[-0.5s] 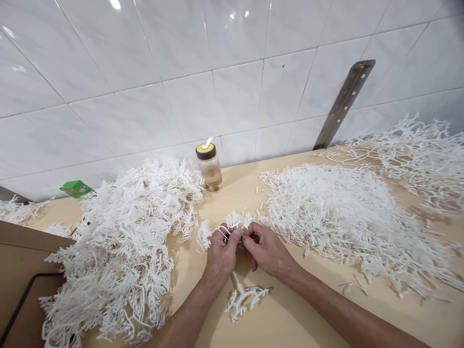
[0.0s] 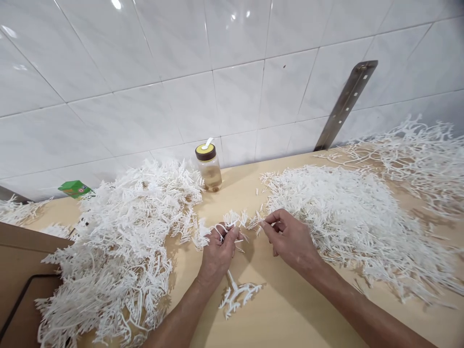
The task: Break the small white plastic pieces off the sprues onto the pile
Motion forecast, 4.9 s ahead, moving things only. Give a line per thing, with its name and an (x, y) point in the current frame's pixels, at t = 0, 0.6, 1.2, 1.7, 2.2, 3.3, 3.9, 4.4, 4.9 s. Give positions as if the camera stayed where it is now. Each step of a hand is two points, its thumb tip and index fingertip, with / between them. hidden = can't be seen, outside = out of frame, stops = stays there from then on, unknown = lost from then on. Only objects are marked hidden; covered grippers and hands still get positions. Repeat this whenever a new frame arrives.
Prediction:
left hand: (239, 226)/(238, 237) (241, 231)/(241, 236) (241, 230)/(236, 242) (241, 233)/(236, 247) unknown
right hand: (263, 226)/(266, 228) (248, 232)/(250, 237) (246, 232)/(248, 239) (262, 226)/(264, 229) (248, 230)/(253, 241) (249, 234)/(250, 240) (251, 235)/(250, 239) (263, 229)/(259, 224) (250, 235)/(250, 240)

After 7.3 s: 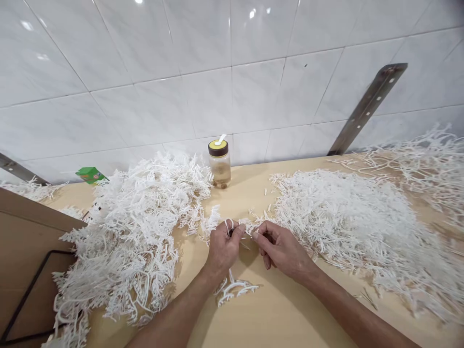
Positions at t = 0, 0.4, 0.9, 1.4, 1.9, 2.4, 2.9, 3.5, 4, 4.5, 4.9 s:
right hand: (254, 234)/(260, 244) (257, 235)/(259, 239) (256, 226)/(260, 230) (247, 249)/(238, 253) (261, 230)/(255, 227) (255, 236)/(256, 240) (253, 240)/(260, 246) (254, 239)/(257, 242) (257, 235)/(261, 237) (252, 237)/(252, 242) (255, 244)/(260, 249)

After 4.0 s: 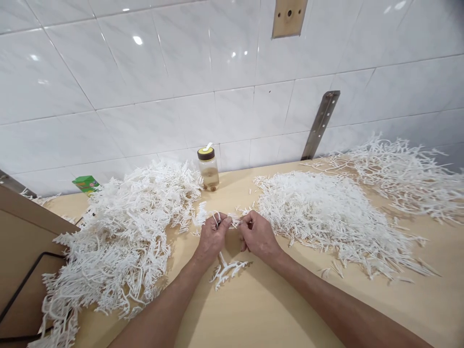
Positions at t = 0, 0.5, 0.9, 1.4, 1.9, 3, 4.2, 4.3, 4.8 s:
left hand: (230, 218)/(228, 225) (234, 218)/(229, 227) (233, 221)/(230, 230) (235, 217)/(230, 227) (236, 221)/(234, 230) (241, 223)/(235, 231) (237, 223)/(235, 232) stops
right hand: (242, 226)/(245, 227) (236, 225)/(237, 232) (240, 233)/(245, 237) (245, 225)/(246, 222) (237, 224)/(242, 229) (250, 221)/(252, 223) (240, 221)/(244, 229) (241, 222)/(243, 228) (243, 224)/(244, 230)

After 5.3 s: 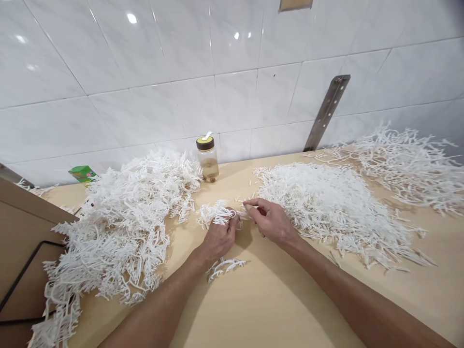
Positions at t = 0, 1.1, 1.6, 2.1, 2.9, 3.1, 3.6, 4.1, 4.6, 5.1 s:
white branching plastic sprue: (220, 226) (220, 226) (221, 230) (208, 223) (228, 228) (231, 226) (234, 224) stops
left hand: (236, 215)/(237, 224) (238, 216)/(236, 226) (238, 216)/(236, 224) (213, 209)/(212, 218) (244, 233)/(247, 231) (240, 230)/(243, 231) (243, 229)/(244, 232) (250, 225)/(243, 234) (241, 233)/(240, 237) (239, 231)/(237, 238)
right hand: (248, 209)/(244, 207) (246, 210)/(245, 214) (257, 205)/(255, 211) (235, 239)/(215, 226) (242, 217)/(240, 204) (249, 210)/(246, 202) (252, 202)/(246, 210) (253, 202)/(246, 208) (253, 225)/(239, 204) (252, 221)/(239, 211)

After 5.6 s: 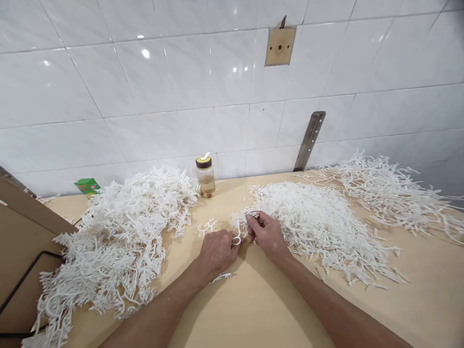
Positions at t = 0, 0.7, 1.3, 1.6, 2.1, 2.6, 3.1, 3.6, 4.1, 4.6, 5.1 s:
white branching plastic sprue: (232, 235) (228, 241) (223, 239) (226, 241) (225, 246) (223, 244) stops
left hand: (238, 240)/(233, 246) (237, 221)/(237, 226) (232, 219)/(226, 229) (236, 221)/(229, 230) (245, 232)/(238, 233) (238, 227)/(228, 236) (238, 230)/(230, 238) (237, 227)/(229, 236) (236, 226)/(227, 234) (233, 229)/(225, 237) (232, 229)/(224, 237)
right hand: (247, 215)/(250, 225) (240, 222)/(240, 229) (237, 228)/(237, 224) (242, 222)/(243, 229) (242, 223)/(244, 230) (242, 226)/(242, 231) (241, 228)/(240, 233) (241, 223)/(240, 228) (236, 229)/(237, 237) (240, 230)/(241, 235) (239, 229)/(238, 232)

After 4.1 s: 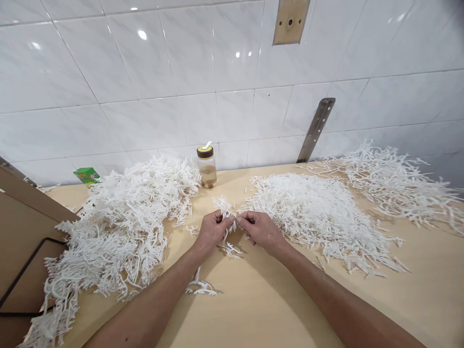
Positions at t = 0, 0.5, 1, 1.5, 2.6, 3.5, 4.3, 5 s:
white branching plastic sprue: (223, 233) (223, 233) (223, 232) (223, 235) (221, 232) (221, 234) (220, 234) (212, 234)
left hand: (237, 216)/(228, 224) (234, 218)/(226, 227) (233, 219)/(225, 227) (232, 223)/(225, 230) (231, 218)/(231, 222) (229, 219)/(222, 227) (228, 219)/(227, 225) (224, 214)/(220, 222)
right hand: (237, 219)/(237, 226) (241, 220)/(241, 225) (240, 219)/(239, 222) (243, 221)/(238, 221) (235, 217)/(241, 230) (253, 213)/(251, 214) (236, 222)/(236, 229) (235, 233)/(229, 240)

